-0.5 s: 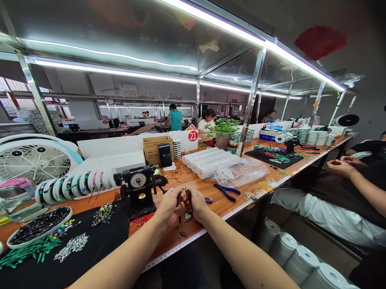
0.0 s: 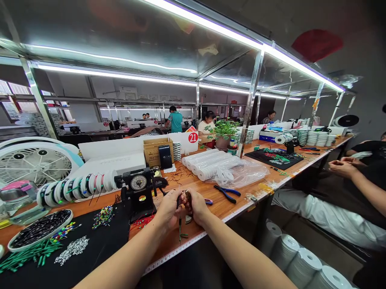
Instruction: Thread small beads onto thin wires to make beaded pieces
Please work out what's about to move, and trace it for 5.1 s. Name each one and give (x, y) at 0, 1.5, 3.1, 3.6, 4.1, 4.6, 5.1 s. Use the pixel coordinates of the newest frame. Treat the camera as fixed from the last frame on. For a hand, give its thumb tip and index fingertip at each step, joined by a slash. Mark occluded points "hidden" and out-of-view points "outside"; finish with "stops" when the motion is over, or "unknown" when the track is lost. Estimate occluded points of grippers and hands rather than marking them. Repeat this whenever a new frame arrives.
yellow utility knife: (187, 197) (206, 189) (208, 199) stops
beaded piece with green cross end: (180, 226) (171, 232) hidden outside outside outside (141, 279)
thin dark needle tool: hidden hidden hidden outside outside outside (76, 264)
left hand: (185, 191)/(183, 197) (178, 196)/(175, 206) unknown
right hand: (188, 190)/(185, 200) (201, 188)/(202, 188) unknown

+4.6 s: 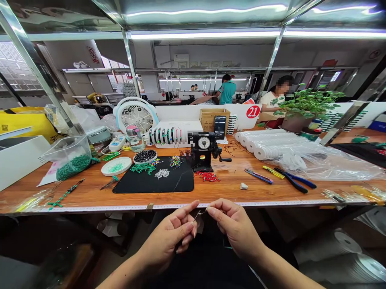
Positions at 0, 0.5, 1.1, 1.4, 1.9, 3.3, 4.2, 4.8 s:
beaded piece with green cross end: (203, 212) (217, 202) (207, 209) hidden hidden (208, 206) (220, 190) (218, 191)
thin dark needle tool: (194, 220) (173, 177) (173, 173) stops
left hand: (196, 219)/(201, 205) (182, 179)/(185, 177) (209, 209)/(208, 207) (188, 205)/(188, 214) (195, 214)/(196, 193) (206, 211)/(203, 213) (200, 217)/(198, 219) (206, 219)/(208, 216)
right hand: (209, 207)/(208, 214) (222, 201)/(220, 208) (212, 204)/(209, 212) (206, 230)/(205, 232) (211, 201)/(199, 185) (206, 192)/(220, 202) (219, 177)/(227, 188) (217, 179)/(226, 191)

